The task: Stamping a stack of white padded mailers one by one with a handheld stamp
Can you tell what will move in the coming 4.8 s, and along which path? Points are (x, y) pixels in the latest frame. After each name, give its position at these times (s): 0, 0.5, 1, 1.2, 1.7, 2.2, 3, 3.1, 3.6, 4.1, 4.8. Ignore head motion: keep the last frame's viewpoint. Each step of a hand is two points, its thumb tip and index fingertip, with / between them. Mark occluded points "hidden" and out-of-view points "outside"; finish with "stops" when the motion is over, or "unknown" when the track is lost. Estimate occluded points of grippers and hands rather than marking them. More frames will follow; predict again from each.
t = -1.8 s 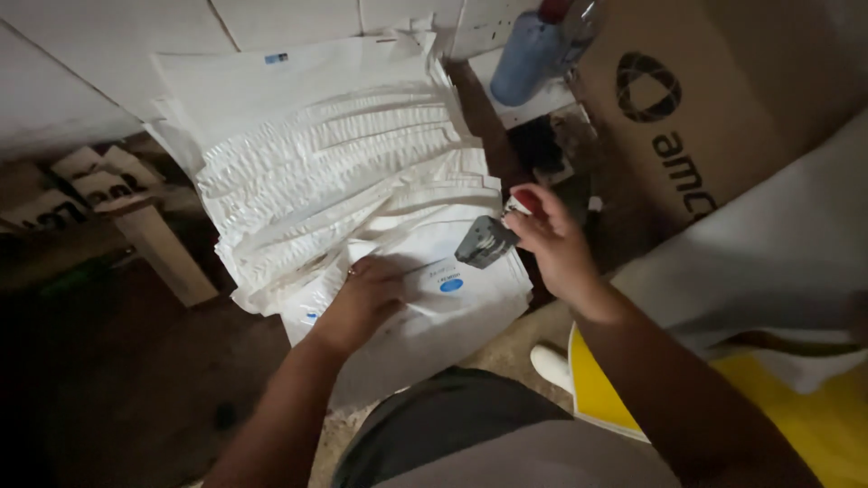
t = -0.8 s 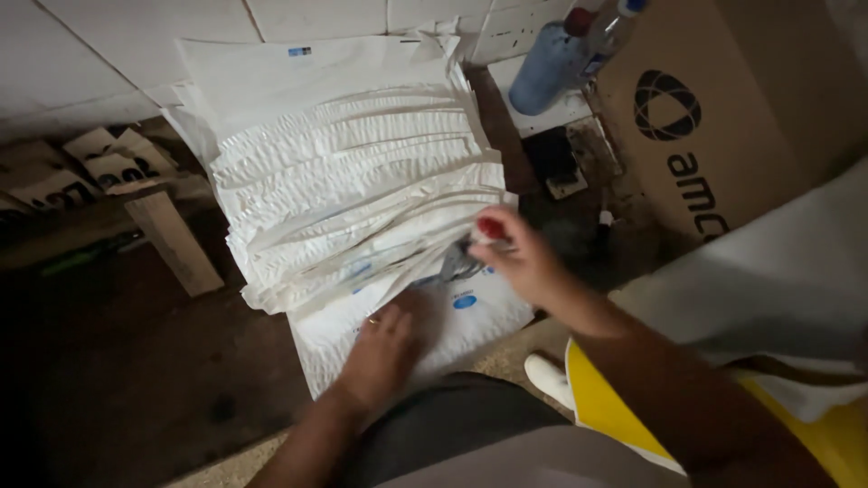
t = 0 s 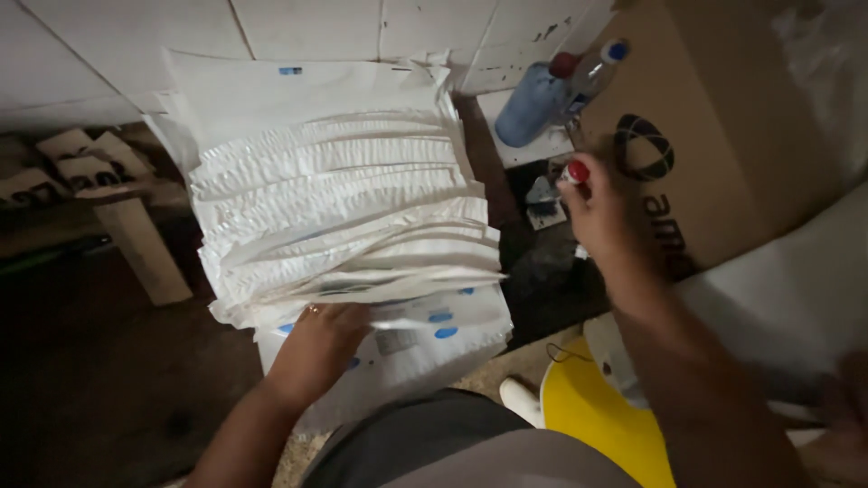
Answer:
metal hand stamp with red knob: (557, 184) (552, 172) (433, 304) (434, 301) (469, 316) (426, 289) (562, 179) (555, 176) (546, 178) (447, 302) (511, 278)
left hand: (353, 343)/(361, 329) (354, 305)/(352, 285) (372, 380)/(381, 337) (380, 358)/(378, 331) (365, 300)/(362, 295) (427, 364)/(419, 341) (378, 340)/(377, 333) (377, 338)/(376, 336) (365, 305)/(362, 299) (360, 281)/(356, 278) (380, 329)/(376, 325)
right hand: (558, 183)/(575, 156) (553, 167)/(569, 141) (431, 318)/(436, 286) (428, 313)/(435, 283) (474, 320)/(485, 282) (423, 291)/(426, 258) (565, 181)/(583, 151) (559, 178)/(576, 150) (549, 180)/(566, 153) (446, 315)/(453, 277) (522, 281)/(540, 246)

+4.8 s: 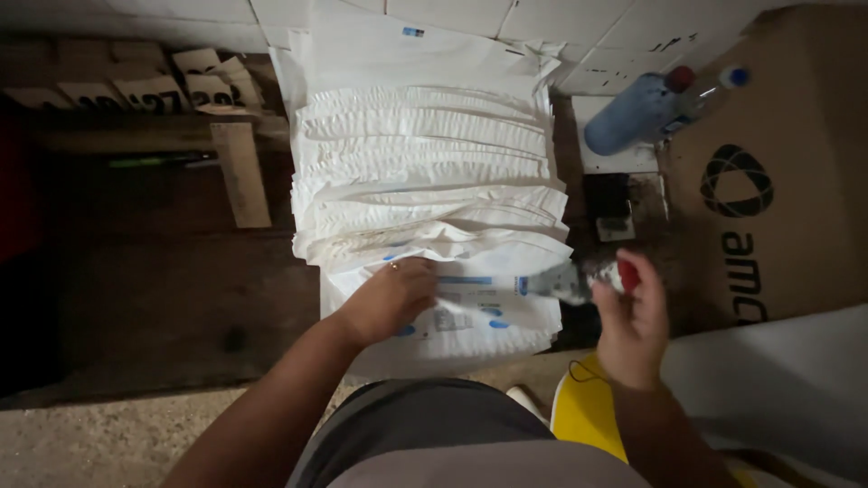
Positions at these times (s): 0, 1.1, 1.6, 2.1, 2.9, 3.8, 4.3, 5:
metal hand stamp with red knob: (583, 281) (637, 205) (641, 194) (542, 290) (576, 305) (521, 277) (683, 219) (641, 195)
left hand: (437, 301)/(434, 297) (432, 263)/(431, 257) (446, 325)/(460, 278) (438, 338)/(457, 282) (433, 306)/(436, 301) (435, 368)/(445, 321) (428, 334)/(432, 283) (415, 349)/(430, 303)
right hand: (594, 285)/(621, 256) (645, 208)/(663, 184) (646, 193)/(661, 170) (556, 297)/(572, 260) (593, 312)/(623, 278) (530, 275)/(534, 247) (696, 220)/(720, 197) (649, 190)/(671, 164)

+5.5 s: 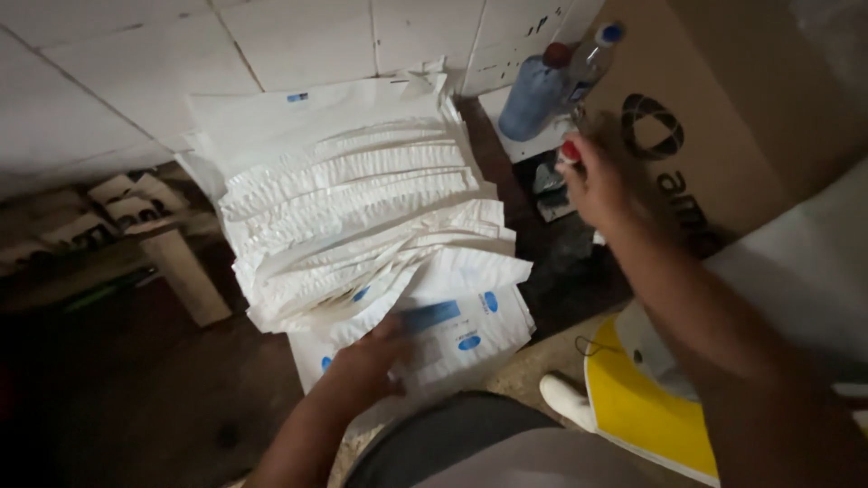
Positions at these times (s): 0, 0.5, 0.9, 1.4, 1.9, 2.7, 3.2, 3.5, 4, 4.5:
metal hand stamp with red knob: (556, 168) (521, 295) (465, 335) (485, 287) (578, 193) (553, 170) (488, 301) (465, 328) (528, 290) (468, 328)
left hand: (394, 399)/(410, 351) (398, 327)/(393, 321) (389, 308)/(376, 294) (410, 397)/(405, 355) (382, 380)/(383, 395) (422, 357)/(409, 298) (429, 370)/(417, 300) (408, 404)/(419, 349) (412, 360)/(414, 358) (381, 307)/(380, 307)
right hand: (561, 165)/(567, 138) (536, 297)/(537, 251) (463, 350)/(463, 319) (499, 276)/(498, 246) (594, 191)/(600, 164) (560, 168)/(563, 144) (491, 307)/(490, 270) (463, 342)/(467, 312) (550, 285)/(559, 250) (462, 339)/(466, 309)

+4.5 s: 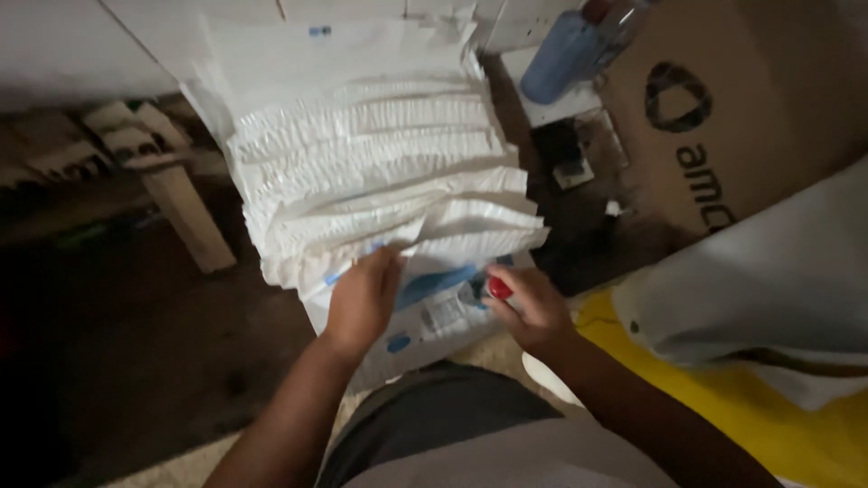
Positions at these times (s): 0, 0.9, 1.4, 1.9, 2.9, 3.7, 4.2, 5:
metal hand stamp with red knob: (488, 289) (578, 195) (591, 136) (588, 121) (482, 262) (617, 154) (585, 140) (590, 129)
left hand: (401, 262)/(398, 263) (439, 330)/(425, 275) (406, 366)/(433, 314) (413, 318)/(415, 302) (467, 360)/(480, 336) (422, 338)/(426, 306) (400, 338)/(411, 305) (411, 281)/(406, 267)
right hand: (482, 299)/(489, 270) (587, 199)/(600, 162) (597, 137)/(603, 112) (595, 118)/(606, 88) (486, 265)/(485, 235) (624, 152)/(645, 120) (594, 137)/(601, 110) (597, 124)/(603, 96)

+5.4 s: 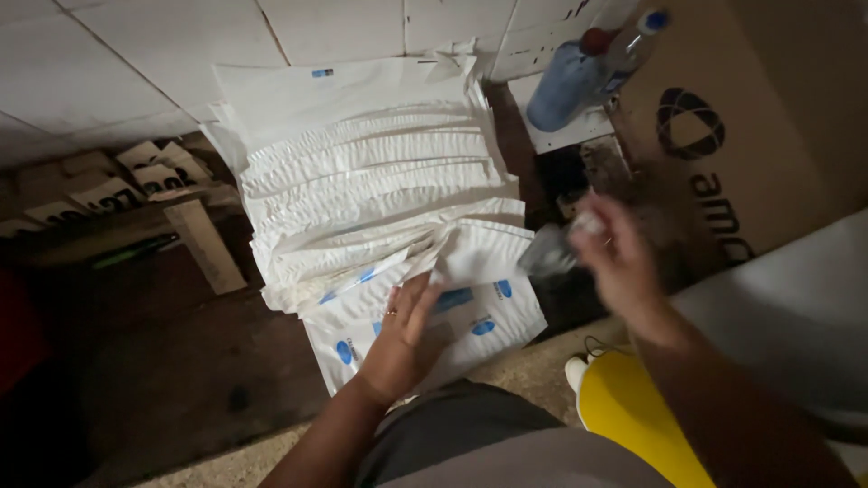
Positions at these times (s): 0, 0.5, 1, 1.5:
metal hand stamp with red knob: (559, 244) (464, 310) (496, 287) (587, 230)
stack of white padded mailers: (385, 225) (380, 215) (380, 217) (377, 206)
left hand: (446, 332)/(438, 286) (442, 345)/(429, 304) (443, 352)/(431, 309) (430, 348)/(433, 316)
right hand: (578, 236)/(589, 204) (464, 323)/(464, 296) (503, 290)/(508, 256) (596, 227)/(618, 196)

